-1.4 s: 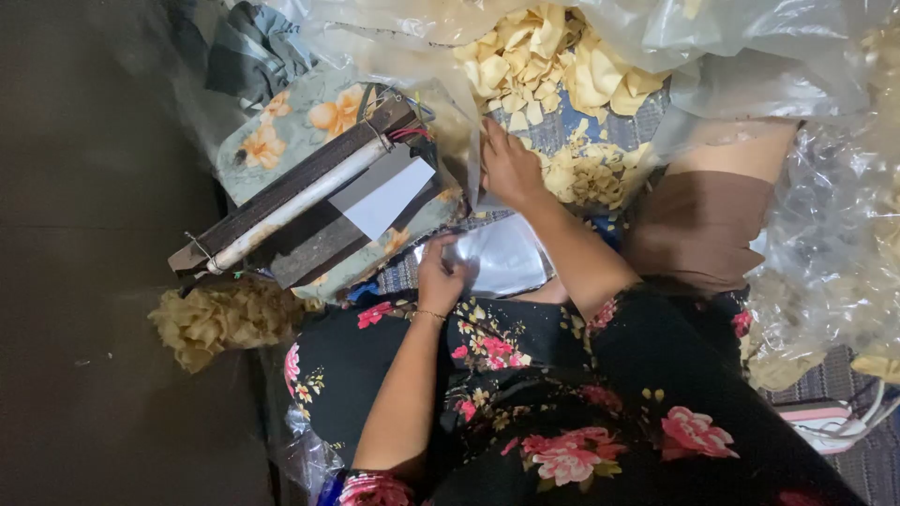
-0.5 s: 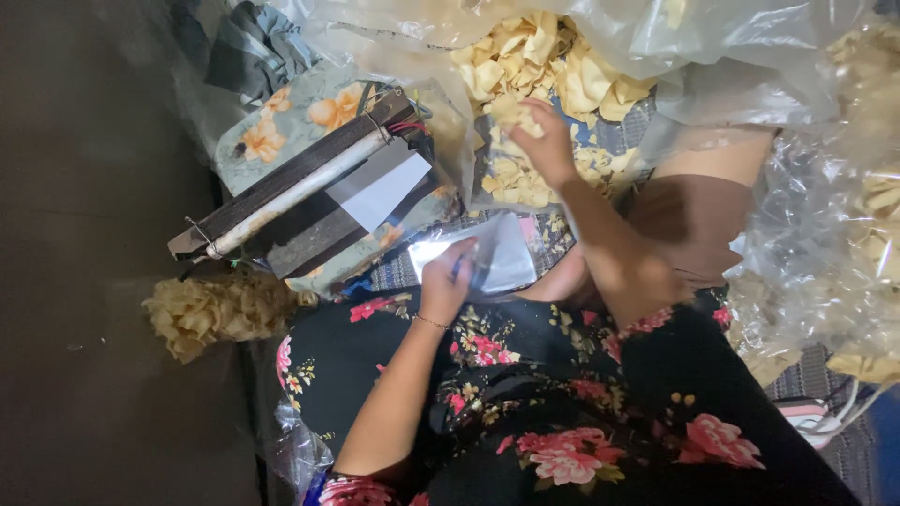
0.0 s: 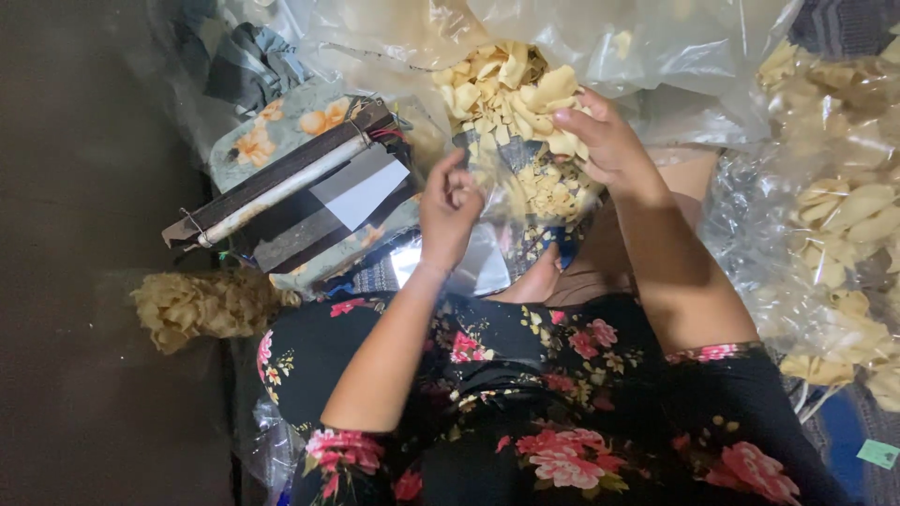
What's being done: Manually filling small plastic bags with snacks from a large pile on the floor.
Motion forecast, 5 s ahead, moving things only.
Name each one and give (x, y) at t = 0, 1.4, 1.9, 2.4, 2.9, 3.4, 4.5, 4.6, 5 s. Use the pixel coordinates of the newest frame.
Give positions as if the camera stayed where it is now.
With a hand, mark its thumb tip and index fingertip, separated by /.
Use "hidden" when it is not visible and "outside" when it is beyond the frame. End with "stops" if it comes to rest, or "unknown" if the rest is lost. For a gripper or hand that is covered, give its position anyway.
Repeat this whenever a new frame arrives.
small clear plastic bag: (499, 190) (528, 171) (522, 170) (523, 172) (526, 177) (529, 181) (527, 190) stops
handful of pale yellow chips: (562, 124) (534, 140) (526, 138) (528, 141) (519, 160) (517, 165) (518, 177) (518, 177) (519, 184)
left hand: (478, 195)/(463, 152) (512, 164)/(510, 123) (504, 162)/(505, 133) (505, 169)/(510, 129) (506, 177)/(507, 162) (512, 186)/(506, 197) (510, 200)/(509, 189) (512, 198)/(511, 189) (510, 198)/(507, 196)
right hand: (553, 115)/(546, 94) (530, 138)/(527, 128) (532, 141)/(522, 116) (537, 148)/(524, 85) (518, 150)/(512, 143) (537, 130)/(538, 142) (539, 154)/(542, 141) (530, 159)/(533, 146) (548, 173)/(535, 144)

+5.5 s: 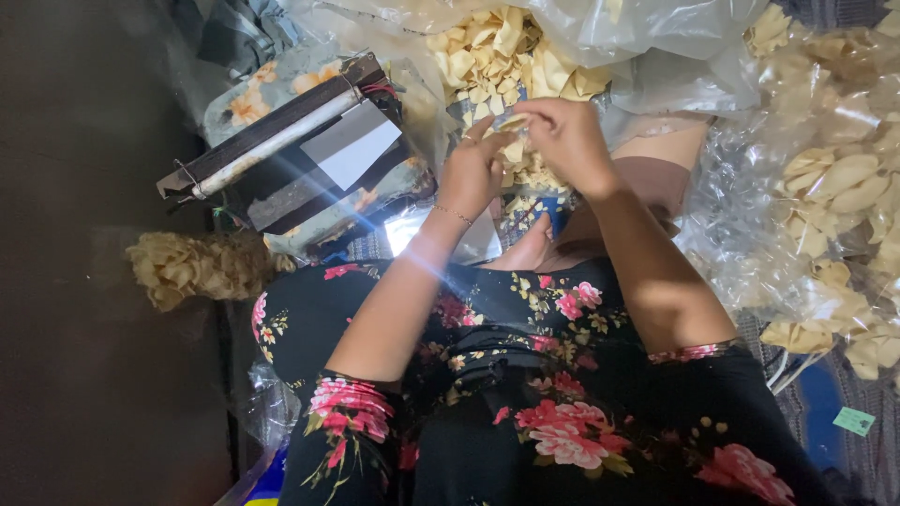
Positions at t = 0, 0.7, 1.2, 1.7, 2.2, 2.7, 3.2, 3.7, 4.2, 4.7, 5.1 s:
small clear plastic bag: (515, 157) (510, 163) (504, 167) (498, 172) (517, 166) (512, 167) (504, 164) (515, 300) (490, 307) (493, 286) (487, 275)
handful of pale yellow chips: (513, 152) (510, 163) (512, 162) (515, 161) (517, 159) (513, 160) (513, 228) (513, 307) (491, 317) (493, 295) (488, 282)
left hand: (492, 159)/(513, 139) (475, 142)/(493, 127) (481, 138)/(500, 118) (491, 133)/(504, 130) (501, 153)/(503, 130) (490, 152)/(495, 126) (490, 152)/(492, 125) (497, 315)/(516, 271) (486, 355)/(507, 321) (492, 324)/(509, 284) (485, 307)/(498, 271)
right hand: (535, 120)/(512, 107) (531, 144)/(518, 136) (514, 162)/(512, 142) (491, 161)/(497, 159) (534, 172)/(535, 162) (525, 187)/(528, 186) (513, 199)/(524, 193) (519, 231)/(518, 232) (465, 171)/(466, 130) (434, 136)/(422, 85) (502, 63)/(509, 67)

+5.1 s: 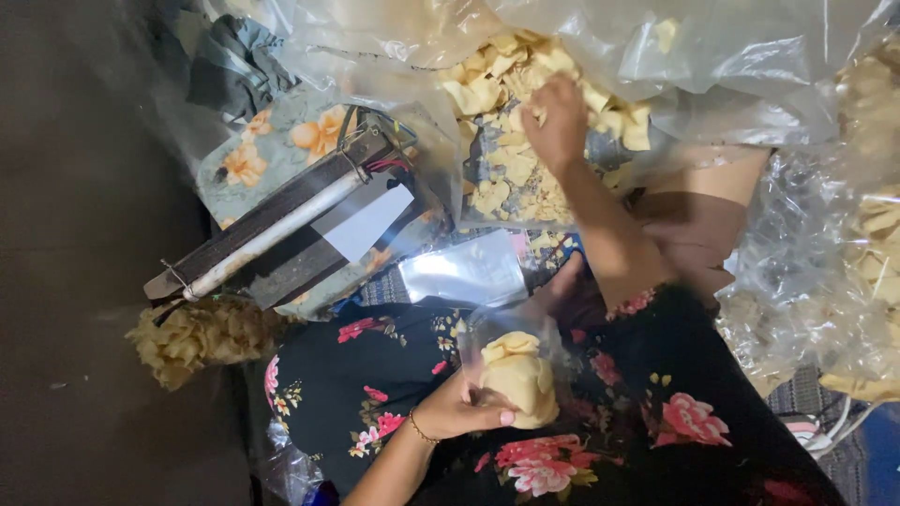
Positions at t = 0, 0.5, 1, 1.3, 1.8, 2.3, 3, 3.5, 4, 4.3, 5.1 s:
small clear plastic bag: (515, 371) (531, 381) (490, 333) (482, 289) (492, 210) (527, 197) (538, 272) (523, 327) (510, 365) (512, 313) (488, 389)
handful of pale yellow chips: (516, 379) (530, 393) (494, 341) (483, 295) (487, 218) (523, 208) (530, 294) (520, 357) (500, 396) hidden hidden
handful of pale yellow chips: hidden hidden (491, 156) (486, 167) (538, 124) (565, 164) (563, 236) (529, 290) (523, 327) hidden hidden
left hand: (515, 417)/(527, 361) (513, 438)/(541, 388) (498, 368)/(500, 333) (496, 314)/(480, 279) (479, 251)/(463, 213) (509, 235)/(489, 183) (531, 287)/(528, 210) (522, 287)/(539, 241) (491, 290)/(522, 234) (489, 299)/(459, 220) (497, 433)/(481, 362)
right hand: (523, 103)/(530, 106) (514, 141)/(500, 136) (485, 181)/(489, 137) (490, 183)/(484, 148) (518, 137)/(526, 113) (556, 191)/(546, 149) (622, 213)/(571, 227) (543, 265)/(521, 266) (520, 293)/(509, 292) (549, 253)/(548, 264) (537, 182)/(512, 169)

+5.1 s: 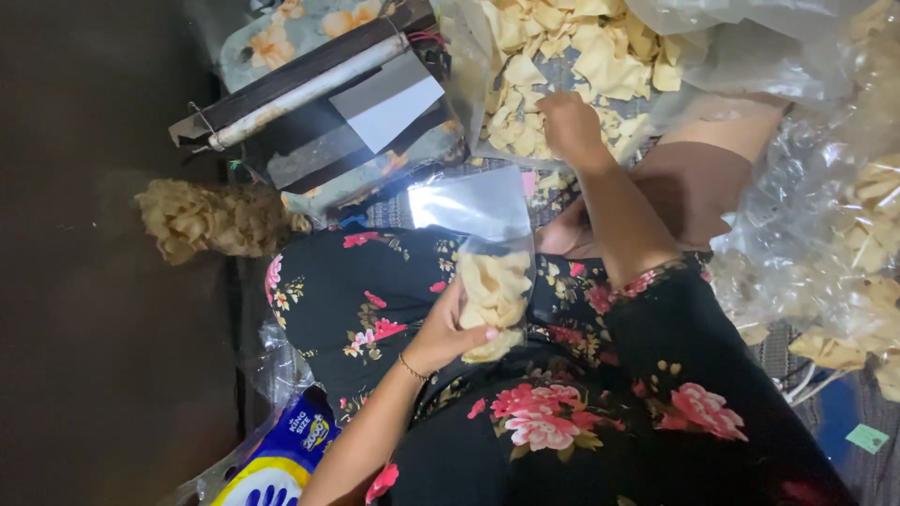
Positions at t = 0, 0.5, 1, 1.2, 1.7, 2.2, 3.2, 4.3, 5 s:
small clear plastic bag: (494, 292) (474, 221) (472, 223) (485, 202) (500, 239) (500, 286) (477, 263) (472, 257) (487, 255)
small bunch of pale yellow chips: hidden (585, 76) (590, 68) (569, 72) (520, 192) hidden hidden hidden hidden
left hand: (499, 330)/(488, 270) (475, 244)/(467, 193) (474, 247)/(461, 192) (489, 251)/(463, 184) (490, 268)/(489, 184) (504, 267)/(515, 221) (431, 209)/(469, 213) (398, 208)/(438, 163) (431, 221)/(456, 199)
right hand: (559, 118)/(536, 103) (574, 88)/(580, 68) (583, 73)/(577, 56) (569, 71)/(566, 46) (524, 189)/(497, 183) (508, 258)/(495, 235) (516, 209)/(518, 189) (537, 199)/(527, 173) (541, 179)/(538, 189)

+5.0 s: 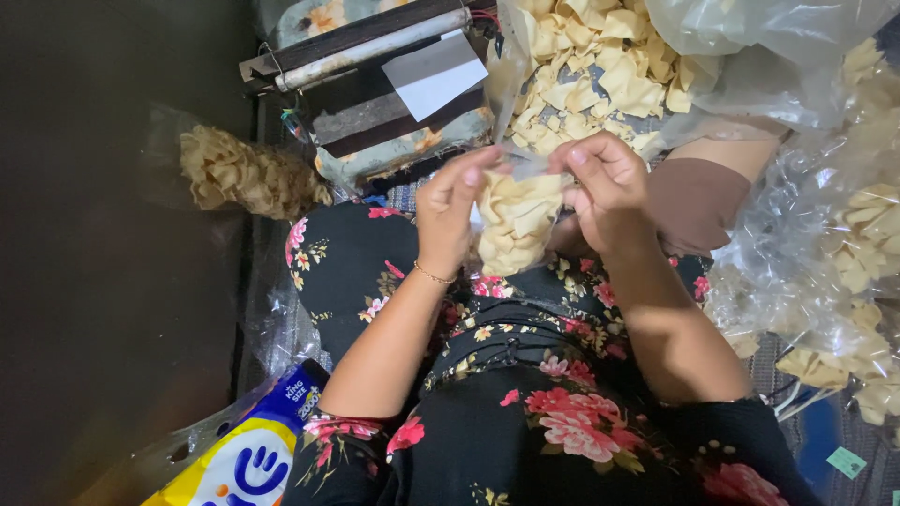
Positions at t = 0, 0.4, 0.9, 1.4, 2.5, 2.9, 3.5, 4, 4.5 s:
small clear plastic bag: (517, 214) (508, 214) (503, 236) (502, 239) (493, 193) (436, 150) (417, 129) (422, 144) hidden
left hand: (475, 168)/(498, 155) (459, 167)/(478, 170) (452, 178)/(450, 190) (446, 172)/(443, 181) (439, 191)/(443, 191) (372, 105)/(376, 108) (353, 82)/(352, 82) (359, 101)/(358, 102) (489, 193)/(482, 197)
right hand: (573, 149)/(569, 161) (574, 160)/(571, 168) (571, 191)/(571, 195) (567, 190)/(574, 191) (534, 183)/(534, 183) (463, 70)/(465, 74) (443, 47)/(441, 46) (450, 65)/(453, 67) (522, 169)/(518, 158)

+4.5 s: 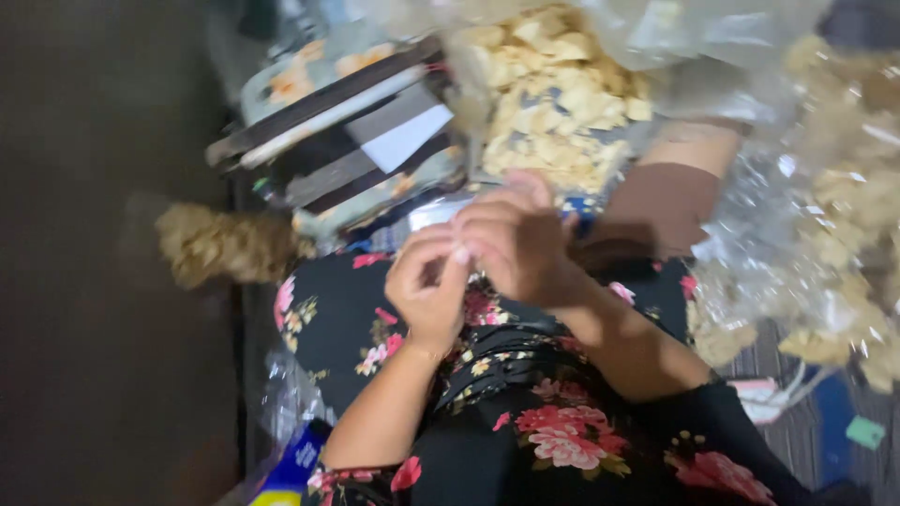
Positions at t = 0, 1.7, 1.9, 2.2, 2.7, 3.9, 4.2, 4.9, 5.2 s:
small clear plastic bag: hidden (705, 394) (718, 397) (689, 400) (526, 256) (416, 175) (413, 168) stops
left hand: (463, 243)/(458, 247) (647, 344)/(646, 317) (725, 477)/(756, 457) (799, 333)/(730, 312) (508, 218)/(491, 201) (347, 130)/(349, 133) (345, 126)/(345, 128) stops
right hand: (490, 219)/(485, 208) (485, 257)/(558, 280) (752, 379)/(683, 355) (729, 359)/(660, 342) (625, 230)/(600, 178) (430, 97)/(426, 102) (422, 91)/(419, 98) (411, 86)/(409, 99) (411, 86)/(411, 98)

